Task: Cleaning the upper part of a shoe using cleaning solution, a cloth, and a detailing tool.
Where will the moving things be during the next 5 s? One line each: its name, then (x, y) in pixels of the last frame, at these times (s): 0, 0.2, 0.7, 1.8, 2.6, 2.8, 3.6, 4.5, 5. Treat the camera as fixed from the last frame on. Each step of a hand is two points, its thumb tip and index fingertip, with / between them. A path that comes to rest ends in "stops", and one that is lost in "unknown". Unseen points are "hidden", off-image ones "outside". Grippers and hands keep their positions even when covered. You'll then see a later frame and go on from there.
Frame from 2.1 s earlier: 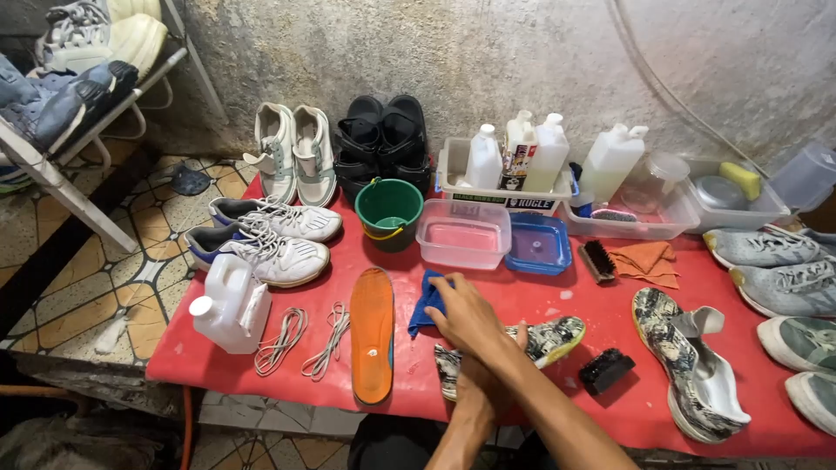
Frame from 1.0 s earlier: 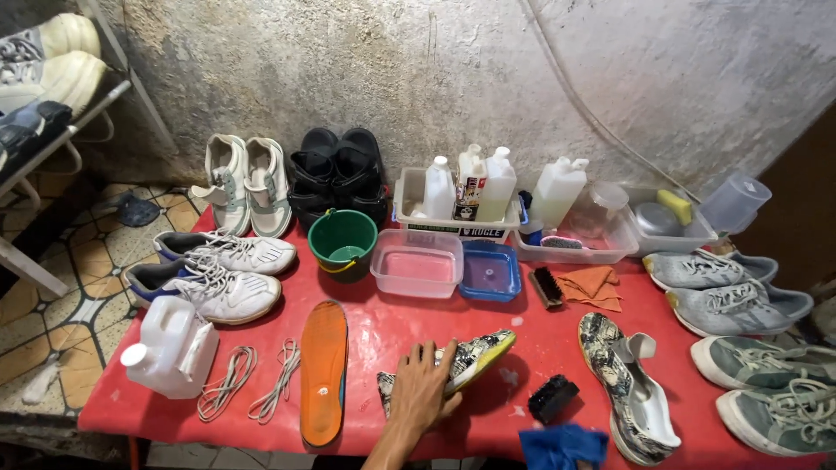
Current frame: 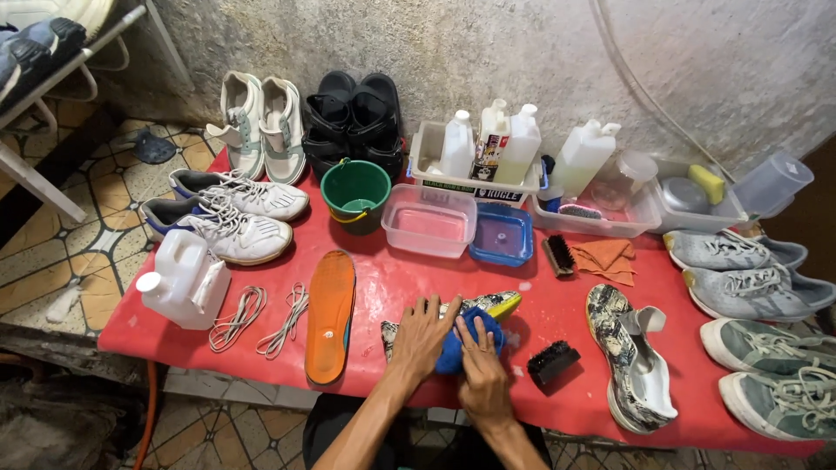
blue cloth: (465, 339) (490, 330) (485, 330) (485, 334) (477, 345) (464, 371) (495, 324) (383, 296) (383, 296)
left hand: (434, 336)/(458, 296) (455, 354)/(457, 297) (440, 350)/(457, 297) (443, 361)/(459, 296) (434, 345)/(459, 297) (431, 338)/(458, 297) (444, 355)/(459, 299) (452, 334)/(450, 306) (457, 345)/(451, 304)
right hand: (482, 362)/(457, 333) (511, 342)/(491, 310) (510, 359)/(485, 315) (500, 355)/(483, 316) (479, 378)/(468, 370) (472, 389)/(465, 383) (505, 358)/(492, 312) (414, 292)/(423, 259) unknown

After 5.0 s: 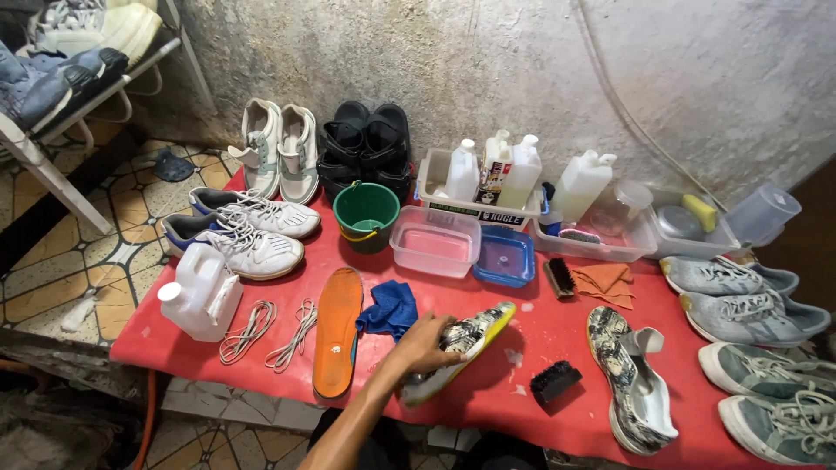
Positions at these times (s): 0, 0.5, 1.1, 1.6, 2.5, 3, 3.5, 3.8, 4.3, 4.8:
black-and-white patterned shoe with yellow sole: (458, 350) (455, 383) (459, 412) (467, 384) (475, 370) (477, 369) (478, 374) (479, 376) (478, 373) (473, 370)
black scrubbing brush: (555, 381) (555, 381) (555, 381) (555, 381) (539, 372) (558, 336) (513, 248) (503, 249) (507, 248) (502, 331)
left hand: (462, 361)/(456, 321) (471, 384)/(434, 362) (442, 442)/(423, 453) (440, 397)/(426, 376) (451, 387)/(431, 362) (452, 387)/(431, 365) (451, 398)/(431, 366) (456, 399)/(429, 371) (450, 396)/(430, 367) (460, 371)/(436, 363)

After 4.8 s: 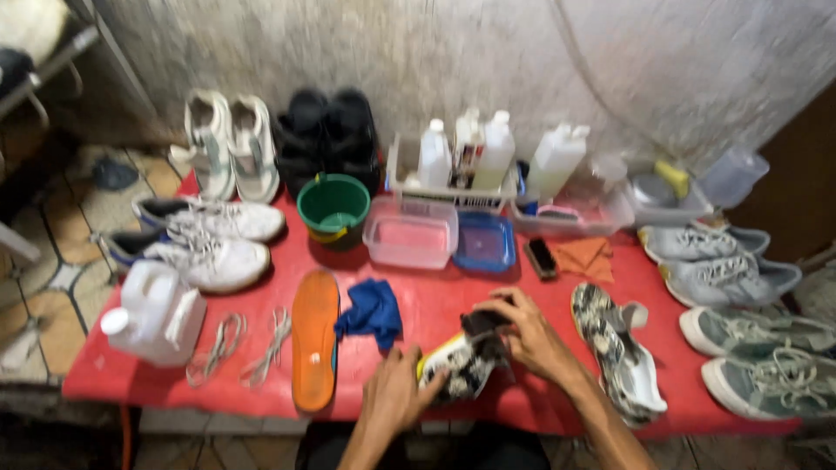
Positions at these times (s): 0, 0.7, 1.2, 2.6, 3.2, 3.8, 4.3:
black scrubbing brush: (486, 322) (479, 341) (490, 334) (505, 322) (493, 339) stops
right hand: (510, 332)/(476, 311) (457, 352)/(464, 321) (466, 340)/(475, 320) (480, 323)/(496, 305) (469, 342)/(481, 322) (479, 336)/(490, 317) (472, 343)/(483, 320)

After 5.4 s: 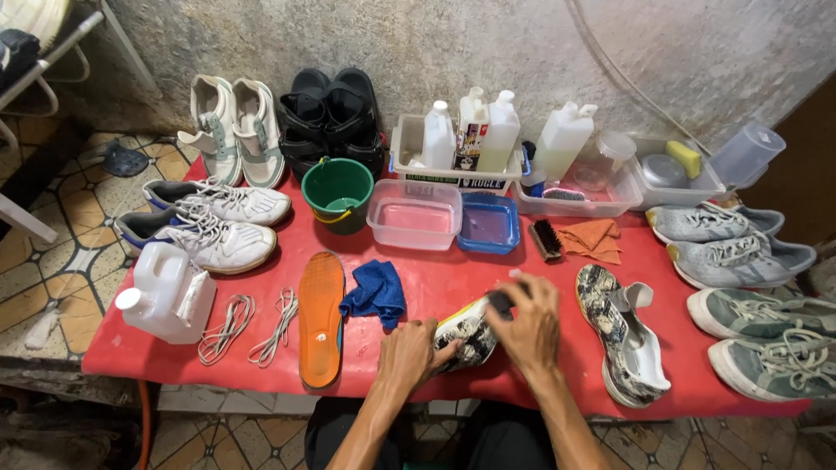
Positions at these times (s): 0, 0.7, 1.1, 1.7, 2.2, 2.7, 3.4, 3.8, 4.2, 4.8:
black scrubbing brush: (507, 299) (513, 294) (498, 303) (500, 295) (489, 299) (471, 307) (490, 300) (486, 295) (475, 305) (498, 295)
right hand: (485, 305)/(496, 287) (492, 305)/(509, 280) (479, 311)/(489, 294) (477, 302)/(491, 286) (468, 306)/(482, 292) (455, 321)/(458, 304) (477, 311)/(479, 298) (471, 309)/(477, 291) (463, 313)/(469, 296) (475, 303)/(488, 286)

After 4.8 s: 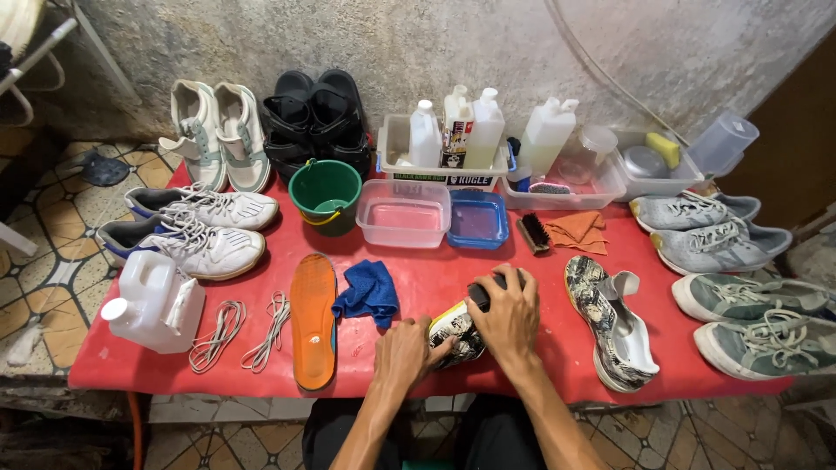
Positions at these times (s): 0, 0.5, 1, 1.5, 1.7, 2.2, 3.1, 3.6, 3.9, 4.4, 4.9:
black scrubbing brush: (490, 290) (484, 286) (489, 288) (509, 289) (504, 292) (502, 294) (476, 313) (485, 312) stops
right hand: (467, 298)/(480, 281) (463, 298)/(474, 279) (470, 295)/(480, 279) (488, 298)/(496, 281) (485, 305)/(496, 283) (483, 304)/(493, 285) (455, 332)/(459, 301) (464, 325)/(470, 301) stops

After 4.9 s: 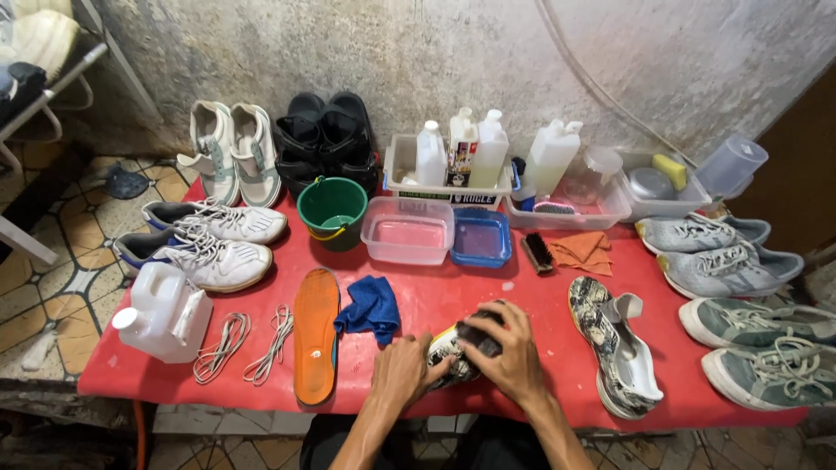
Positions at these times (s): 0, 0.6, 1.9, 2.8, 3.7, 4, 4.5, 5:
black scrubbing brush: (481, 333) (499, 316) (506, 310) (468, 326) (491, 307) (487, 310) (495, 307) (508, 306)
right hand: (460, 344)/(466, 321) (479, 328)/(489, 306) (485, 322)/(495, 302) (452, 333)/(450, 318) (475, 313)/(487, 293) (470, 314)/(476, 301) (475, 314)/(484, 297) (486, 311)/(494, 296)

